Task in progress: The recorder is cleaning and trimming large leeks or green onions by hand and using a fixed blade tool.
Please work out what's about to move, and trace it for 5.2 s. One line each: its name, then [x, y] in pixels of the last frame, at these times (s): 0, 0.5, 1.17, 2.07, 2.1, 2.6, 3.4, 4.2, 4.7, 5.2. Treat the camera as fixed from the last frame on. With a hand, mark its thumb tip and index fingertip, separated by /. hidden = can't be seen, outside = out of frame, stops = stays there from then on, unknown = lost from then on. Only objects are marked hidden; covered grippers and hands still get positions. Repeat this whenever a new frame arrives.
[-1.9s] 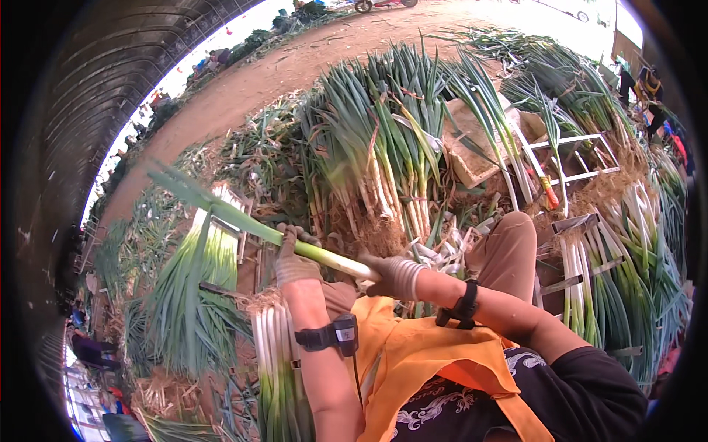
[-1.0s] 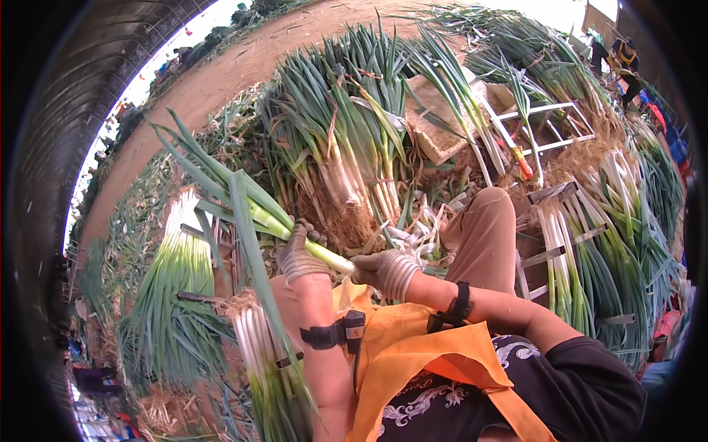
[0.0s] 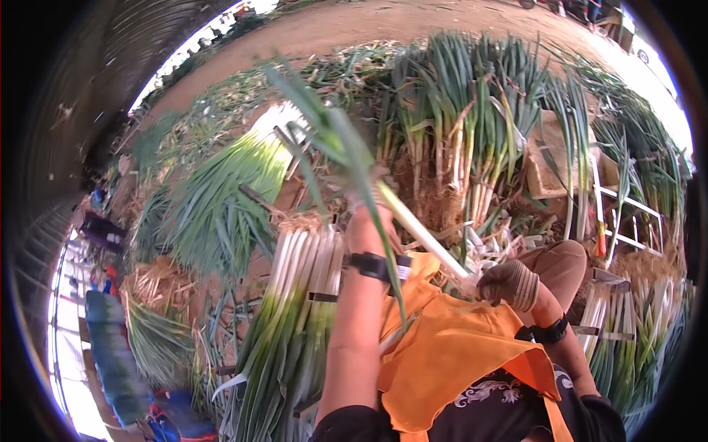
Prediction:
slender leek with green leaves: [378, 186] [358, 222] [330, 229] [312, 304] [314, 308] [295, 314] [349, 263] stops
thick leek with fanned leaves: hidden hidden hidden [441, 146] [440, 144] [421, 136] [441, 179] [423, 175] [448, 171] [463, 166]
left hand: [363, 176]/[357, 173] [341, 196]/[341, 201] [312, 202]/[319, 209] [309, 260]/[315, 263] [312, 264]/[317, 266] [290, 247]/[286, 240] [442, 168]/[451, 166] [413, 135]/[402, 127] [443, 140]/[433, 131] [462, 142]/[450, 133]
right hand: [477, 294]/[476, 297] [542, 342]/[543, 340] [495, 325]/[495, 323] [446, 196]/[446, 196] [440, 194]/[440, 194] [427, 196]/[428, 196] [468, 290]/[469, 283] [470, 298]/[470, 285] [472, 182]/[471, 185] [464, 221]/[470, 210]

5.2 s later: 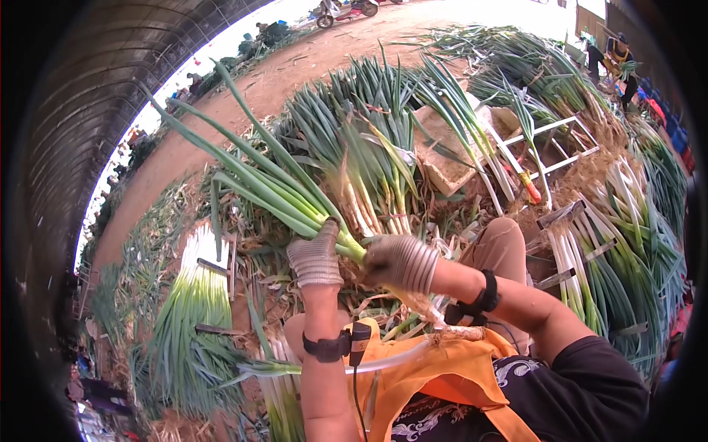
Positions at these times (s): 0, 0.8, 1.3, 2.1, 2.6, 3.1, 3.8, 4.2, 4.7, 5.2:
thick leek with fanned leaves: [343, 242] [222, 270] [261, 276] [288, 253] [281, 273] [299, 277] [311, 274] [306, 273] [314, 267] [311, 256]
left hand: [331, 222]/[320, 216] [200, 247]/[211, 243] [228, 260]/[242, 251] [345, 268]/[342, 253] [268, 255]/[269, 238] [284, 255]/[287, 238] [285, 268]/[303, 237] [282, 261]/[298, 243] [298, 253]/[308, 237] [300, 232]/[288, 229]
right hand: [369, 288]/[370, 275] [446, 284]/[443, 278] [347, 316]/[346, 305] [386, 313]/[377, 303] [381, 324]/[375, 285] [399, 285]/[396, 282] [399, 305]/[382, 299] [415, 308]/[404, 298] [405, 295]/[399, 295] [320, 239]/[327, 241]

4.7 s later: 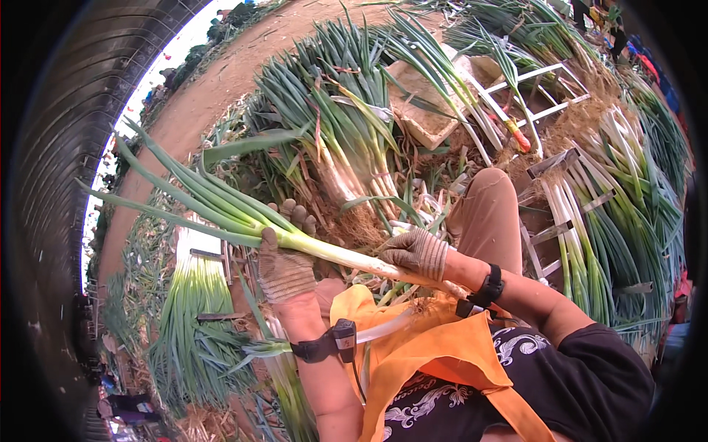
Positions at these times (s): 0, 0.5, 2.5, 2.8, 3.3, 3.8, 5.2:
thick leek with fanned leaves: [285, 239] [281, 227] [289, 229] [235, 248] [235, 250] [278, 236] [234, 283]
left hand: [262, 228]/[274, 208] [265, 205]/[257, 202] [280, 223]/[289, 194] [207, 238]/[216, 208] [217, 235]/[225, 226] [263, 220]/[269, 219] [241, 293]/[231, 289]
right hand: [387, 258]/[382, 258] [288, 209]/[299, 209] [401, 263]/[405, 268] [439, 258]/[438, 255] [389, 288]/[380, 270] [419, 290]/[422, 283] [471, 277]/[462, 283]

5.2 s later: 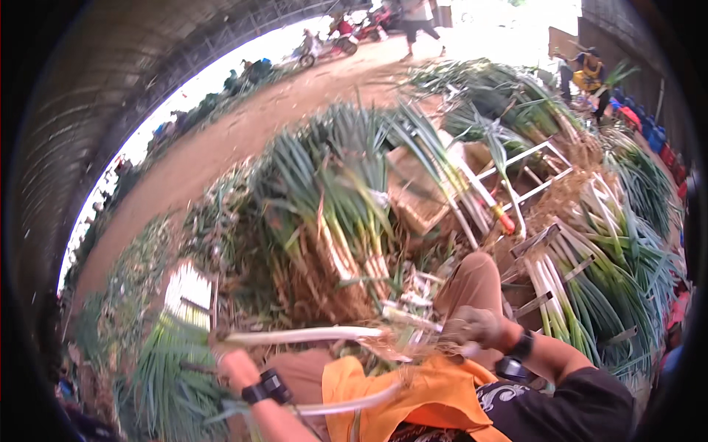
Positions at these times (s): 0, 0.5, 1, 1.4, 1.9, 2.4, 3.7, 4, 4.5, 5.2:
thick leek with fanned leaves: [227, 339] [245, 329] [249, 335] [241, 331] [252, 332] [259, 331] [290, 369] [319, 370] [327, 383] [365, 365]
left hand: [233, 350]/[223, 344] [226, 320]/[234, 323] [238, 318]/[242, 321] [230, 322]/[236, 321] [233, 322]/[239, 312] [236, 323]/[242, 306] [281, 375]/[299, 354] [332, 359]/[323, 340] [343, 379]/[339, 372] [377, 363]/[372, 359]
right hand: [456, 346]/[448, 352] [375, 319]/[366, 295] [423, 374]/[417, 381] [525, 272]/[510, 271] [383, 353]/[377, 350] [408, 352]/[405, 354] [436, 225]/[435, 230] [434, 215]/[431, 220] [457, 215]/[459, 212] [366, 311]/[369, 303]

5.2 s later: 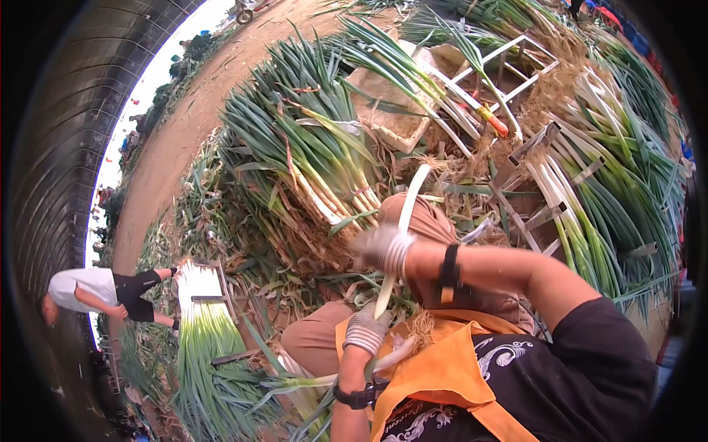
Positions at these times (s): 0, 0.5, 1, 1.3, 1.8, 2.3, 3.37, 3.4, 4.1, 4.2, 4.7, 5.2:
slender leek with green leaves: [321, 381] [321, 381] [321, 381] [288, 399] [258, 345] [328, 283] [344, 262] [344, 262] [340, 257] stops
thick leek with fanned leaves: [376, 317] [371, 323] [256, 421] outside [301, 433] [301, 441] [312, 429] [313, 425] outside outside [304, 431] [311, 438]
left hand: [388, 313]/[382, 308] [387, 314]/[382, 313] [277, 415]/[268, 412] outside/[273, 441] [314, 423]/[309, 424] [316, 434]/[308, 428] [322, 426]/[321, 424] [324, 422]/[323, 421] outside outside [326, 431]/[322, 429] [334, 435]/[336, 435]
right hand: [361, 260]/[363, 249] [399, 192]/[393, 193] [366, 333]/[362, 323] [368, 375]/[375, 366] [357, 341]/[367, 326] [389, 287]/[397, 289] [393, 282]/[401, 281] [393, 282]/[400, 281] [298, 365]/[287, 362] [303, 388]/[288, 388] [298, 379]/[298, 379] [302, 375]/[301, 375]

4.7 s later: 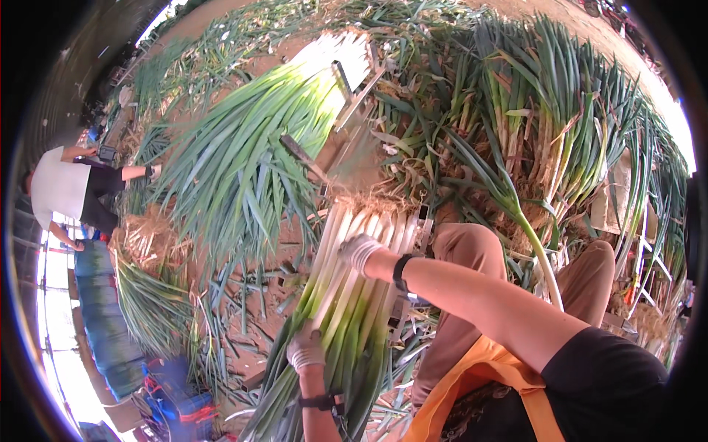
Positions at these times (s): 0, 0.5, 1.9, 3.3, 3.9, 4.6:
slender leek with green leaves: [522, 221] [522, 221] [522, 221] [431, 336] [440, 340] [447, 343]
thick leek with fanned leaves: [313, 326] [311, 340] [326, 319] hidden hidden hidden
leek with dirty outer skin: hidden hidden hidden [568, 152] [584, 152] [584, 171]
left hand: [314, 332]/[309, 324] [315, 343]/[312, 341] [261, 369]/[260, 370] [432, 323]/[433, 320] [483, 341]/[482, 351] [558, 301]/[555, 295]
right hand: [352, 257]/[347, 254] [359, 257]/[354, 253] [362, 250]/[358, 243] [543, 188]/[553, 181] [574, 194]/[568, 194] [571, 228]/[566, 228]

